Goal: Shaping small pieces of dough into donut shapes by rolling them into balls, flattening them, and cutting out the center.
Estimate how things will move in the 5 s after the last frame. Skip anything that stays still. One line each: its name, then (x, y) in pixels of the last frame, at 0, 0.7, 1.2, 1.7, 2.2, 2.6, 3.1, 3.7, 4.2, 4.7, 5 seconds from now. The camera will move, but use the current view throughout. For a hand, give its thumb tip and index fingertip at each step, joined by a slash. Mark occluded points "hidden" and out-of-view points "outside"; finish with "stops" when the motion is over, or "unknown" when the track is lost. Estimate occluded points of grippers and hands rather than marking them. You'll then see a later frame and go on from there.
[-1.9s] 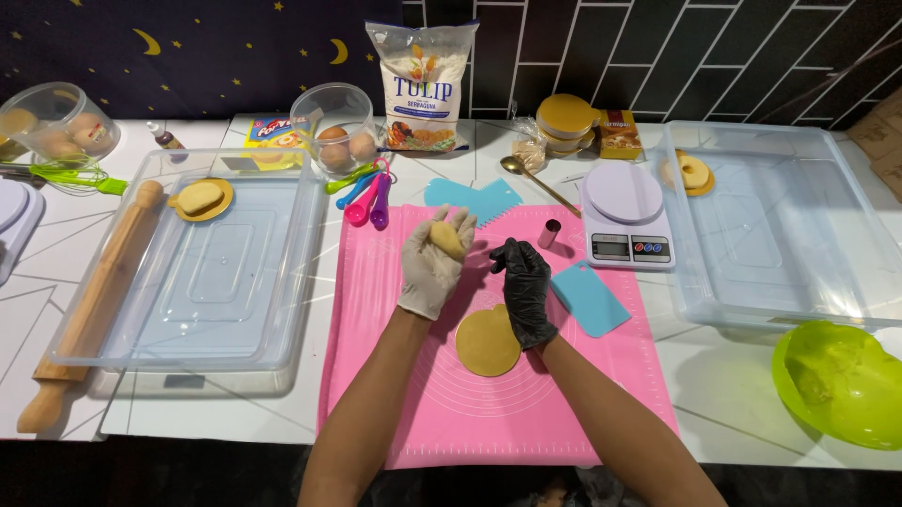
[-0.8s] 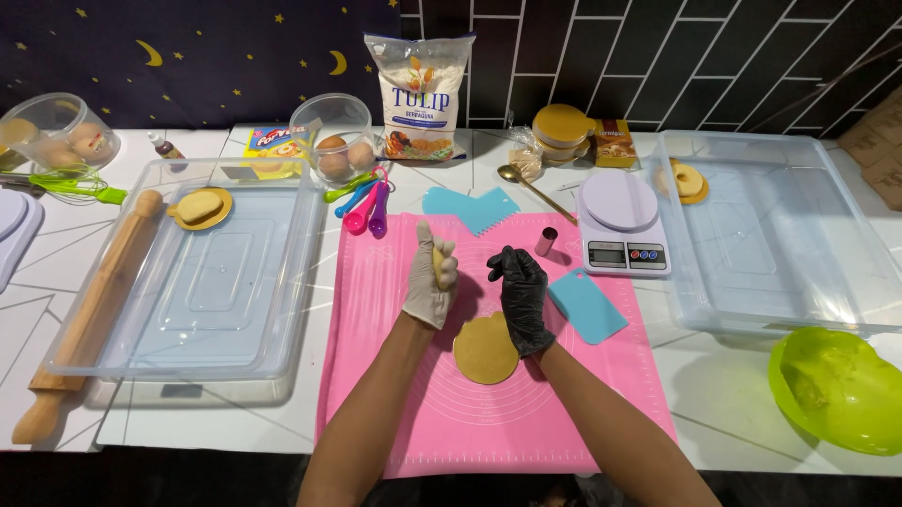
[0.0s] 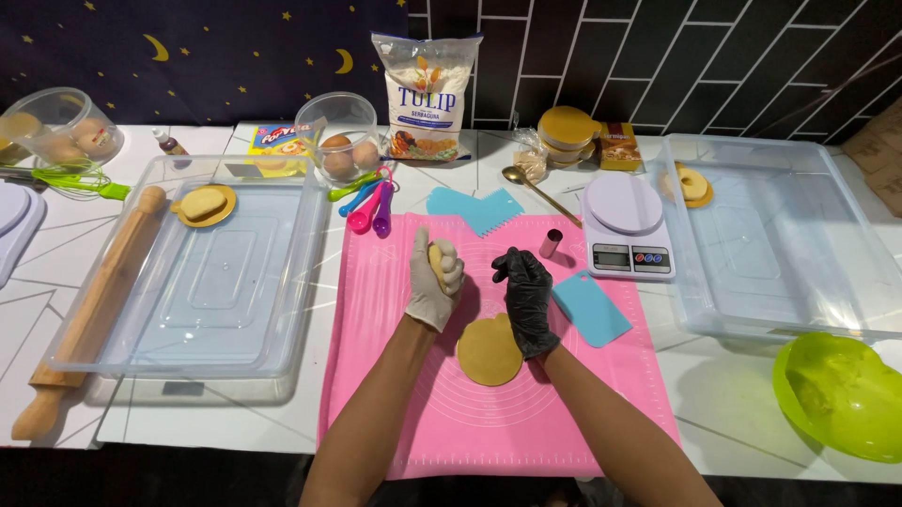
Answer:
small pale yellow dough ball: (437, 263) (448, 256) (449, 275) (458, 262) (452, 252) (449, 266) (449, 264) (453, 260) (455, 262) (458, 264) (458, 272)
left hand: (419, 228)/(450, 248) (438, 234)/(454, 224) (437, 235)/(466, 251) (438, 229)/(462, 233) (431, 230)/(455, 221) (424, 230)/(452, 234) (434, 229)/(455, 223) (430, 232)/(462, 232) (446, 228)/(468, 247) (448, 227)/(466, 220) (435, 227)/(469, 255)

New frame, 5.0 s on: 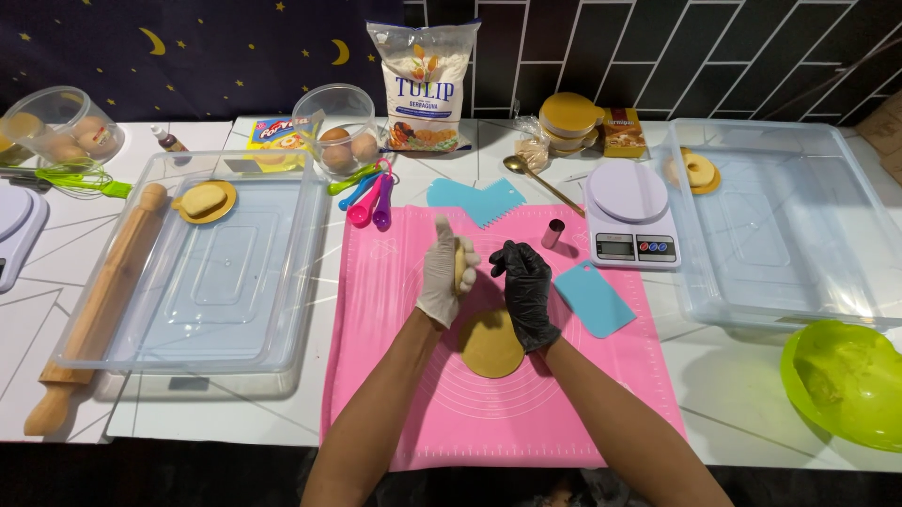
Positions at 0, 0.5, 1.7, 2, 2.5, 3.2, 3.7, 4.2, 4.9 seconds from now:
small pale yellow dough ball: (459, 265) (447, 257) (455, 257) (444, 263) (456, 259) (456, 256) (455, 272) (457, 254) (463, 247)
left hand: (435, 219)/(470, 247) (428, 222)/(448, 204) (436, 221)/(465, 214) (413, 228)/(455, 254) (430, 224)/(462, 220) (435, 219)/(462, 212) (433, 221)/(462, 249) (444, 222)/(458, 213) (444, 227)/(466, 218)

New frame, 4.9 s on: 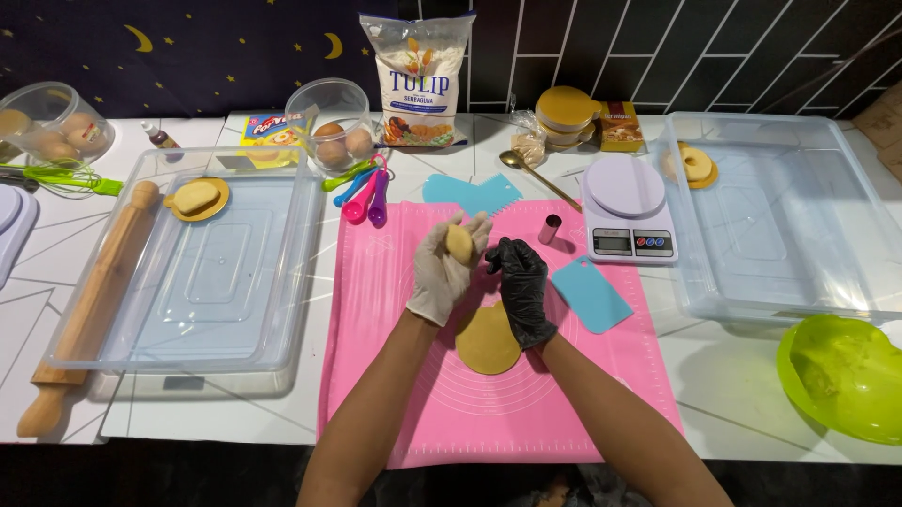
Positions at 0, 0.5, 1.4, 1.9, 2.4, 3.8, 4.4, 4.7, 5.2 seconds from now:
small pale yellow dough ball: (459, 244) (456, 259) (492, 275) (495, 285) (500, 289) (488, 258) (506, 267) (519, 278) (502, 267)
left hand: (440, 224)/(463, 215) (432, 221)/(461, 226) (438, 226)/(453, 204) (404, 216)/(436, 213) (405, 215)/(438, 212) (412, 215)/(444, 212) stops
right hand: (504, 243)/(494, 259) (504, 245)/(493, 260) (509, 236)/(484, 244) (509, 241)/(487, 256) (501, 239)/(500, 268) (502, 241)/(491, 235) (520, 226)/(499, 232) (540, 229)/(516, 275) (509, 231)/(487, 228)

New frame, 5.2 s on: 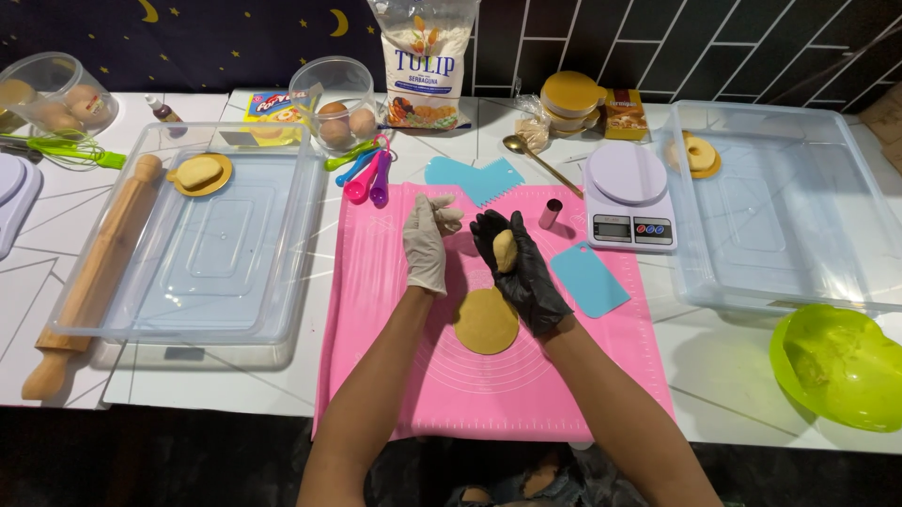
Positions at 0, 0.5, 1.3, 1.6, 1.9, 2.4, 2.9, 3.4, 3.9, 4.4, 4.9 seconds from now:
small pale yellow dough ball: (505, 251) (515, 268) (507, 264) (501, 260) (494, 236) (514, 270) (487, 252) (504, 249) (515, 274) (486, 249) (510, 250)
right hand: (512, 215)/(490, 211) (533, 219)/(514, 255) (529, 220)/(502, 232) (517, 225)/(499, 238) (510, 216)/(486, 214) (537, 215)/(509, 261) (490, 230)/(476, 222) (517, 215)/(492, 221) (539, 212)/(516, 261) (505, 217)/(481, 218) (527, 216)/(505, 213)

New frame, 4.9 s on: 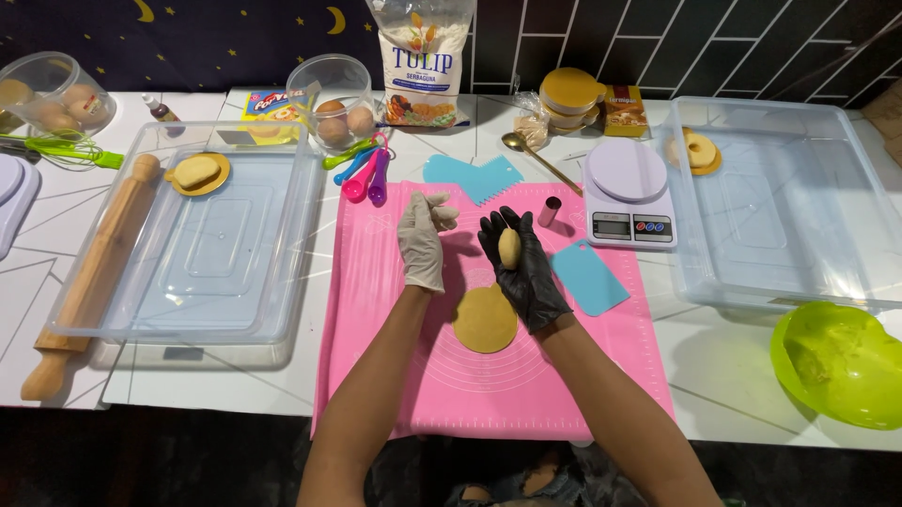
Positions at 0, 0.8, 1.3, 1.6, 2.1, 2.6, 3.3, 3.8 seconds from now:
small pale yellow dough ball: (509, 249) (483, 238) (489, 246) (510, 264) (502, 231) (502, 241) (512, 269) (507, 251)
right hand: (526, 215)/(504, 212) (495, 222)/(484, 219) (506, 214)/(488, 211) (527, 209)/(511, 248) (511, 211)/(493, 208) (511, 215)/(496, 210) (515, 219)/(501, 244) (521, 212)/(497, 213)

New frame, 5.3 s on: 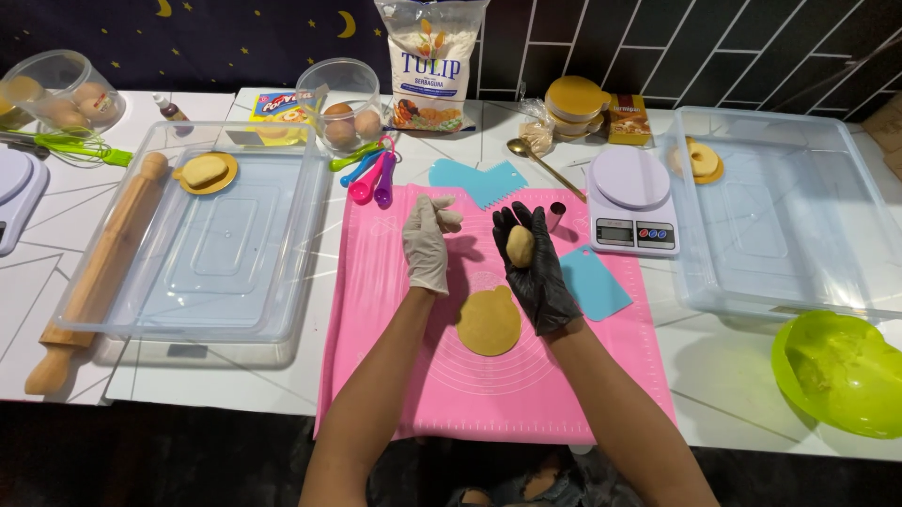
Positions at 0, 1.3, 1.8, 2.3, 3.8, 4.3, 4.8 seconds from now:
small pale yellow dough ball: (520, 245) (491, 242) (507, 247) (522, 232) (503, 238) (516, 251) (527, 256)
right hand: (538, 210)/(517, 205) (501, 230)/(496, 218) (506, 223)/(494, 223) (548, 212)/(516, 208) (520, 217)/(504, 222) (529, 216)/(516, 223) (548, 217)/(534, 230)

